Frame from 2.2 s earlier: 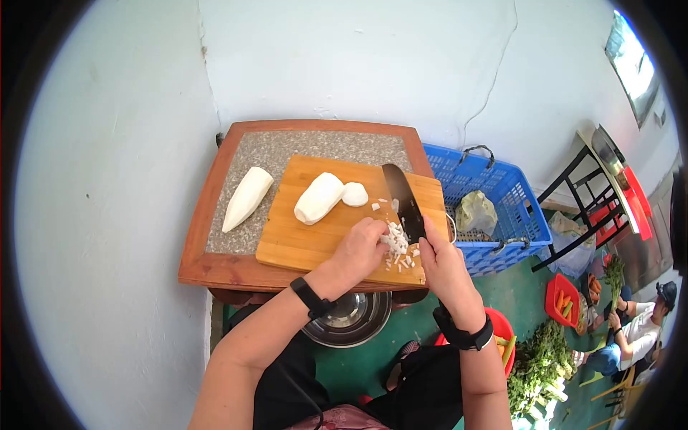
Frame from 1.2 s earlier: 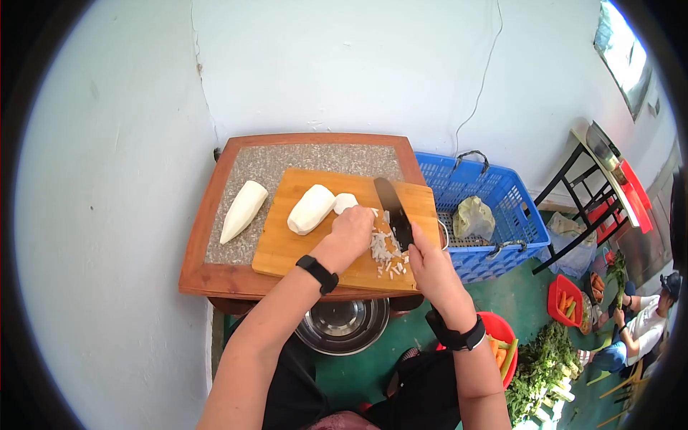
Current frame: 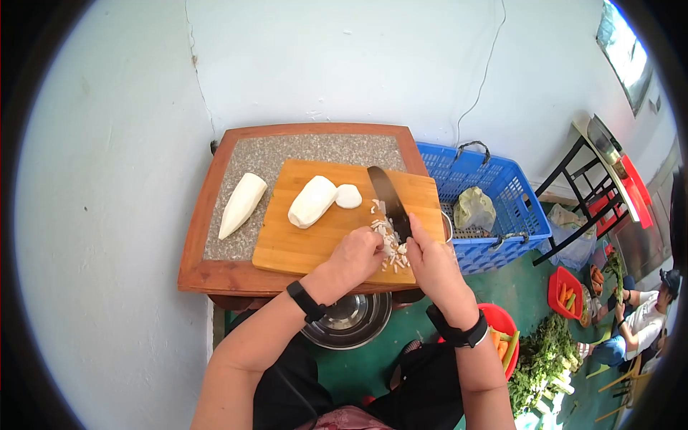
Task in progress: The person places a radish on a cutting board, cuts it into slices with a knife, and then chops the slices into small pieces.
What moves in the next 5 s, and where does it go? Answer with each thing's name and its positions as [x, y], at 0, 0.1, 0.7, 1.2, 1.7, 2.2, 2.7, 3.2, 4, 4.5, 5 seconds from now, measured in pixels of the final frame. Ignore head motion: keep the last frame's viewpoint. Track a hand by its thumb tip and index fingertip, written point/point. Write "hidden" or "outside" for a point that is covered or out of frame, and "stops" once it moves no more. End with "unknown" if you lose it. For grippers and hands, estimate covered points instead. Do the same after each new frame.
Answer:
black kitchen knife: [391, 204] [392, 199] [380, 214] [383, 211] [389, 205] [386, 210] [386, 208] [387, 210] [401, 203] [406, 202] [408, 199]
left hand: [383, 254]/[377, 251] [382, 254]/[375, 252] [382, 249]/[374, 247] [381, 248]/[373, 248] [381, 250]/[374, 248] [381, 250]/[374, 249] [380, 250]/[374, 248] [380, 233]/[381, 211] [405, 255]/[410, 242] [405, 259]/[410, 249] [396, 240]/[400, 227]
right hand: [411, 242]/[413, 216] [413, 241]/[415, 213] [401, 249]/[402, 222] [403, 247]/[404, 223] [410, 241]/[410, 217] [407, 243]/[406, 218] [406, 242]/[408, 218] [412, 248]/[411, 225] [427, 243]/[422, 217] [429, 241]/[424, 215] [433, 239]/[428, 214]

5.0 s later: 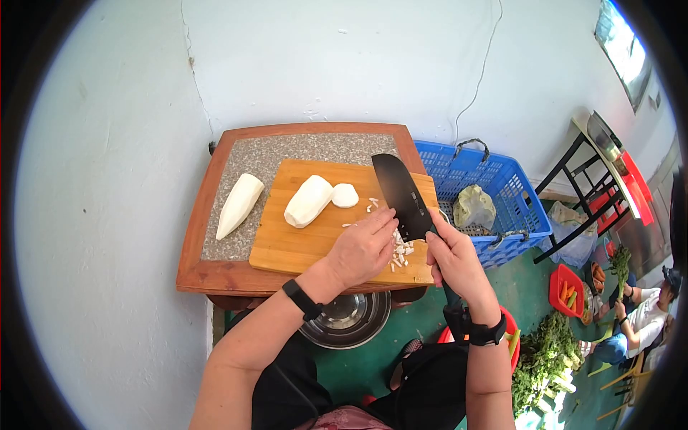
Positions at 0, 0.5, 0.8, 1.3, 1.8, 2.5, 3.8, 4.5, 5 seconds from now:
black kitchen knife: [404, 198] [413, 210] [390, 216] [391, 233] [391, 222] [391, 224] [390, 218] [394, 209] [392, 209]
left hand: [392, 239]/[396, 226] [370, 235]/[366, 227] [358, 229]/[357, 216] [373, 213]/[377, 201] [364, 211]/[358, 211] [362, 213]/[359, 213] [366, 206]/[358, 208] [370, 198]/[363, 200] [369, 198]/[361, 199]
right hand: [430, 238]/[425, 212] [433, 244]/[433, 223] [416, 252]/[415, 227] [419, 262]/[417, 236] [425, 233]/[434, 226] [417, 231]/[427, 227] [416, 221]/[429, 222] [420, 216]/[432, 217] [421, 210]/[432, 213]

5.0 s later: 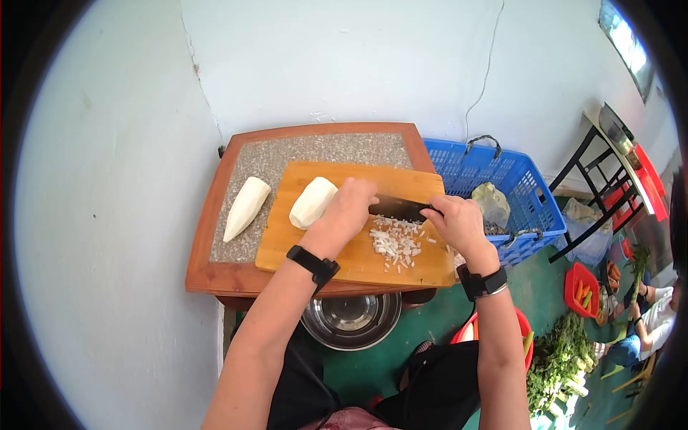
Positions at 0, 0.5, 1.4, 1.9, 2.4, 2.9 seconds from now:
black kitchen knife: [398, 210] [398, 204] [401, 207] [399, 222] stops
left hand: [374, 198]/[366, 200] [374, 195]/[367, 197] [375, 199]/[368, 201] [375, 214]/[366, 215] [369, 219]/[365, 219] [368, 216]/[367, 216]
right hand: [428, 210]/[439, 212] [426, 208]/[438, 208] [430, 213]/[442, 212] [428, 227]/[438, 226] stops

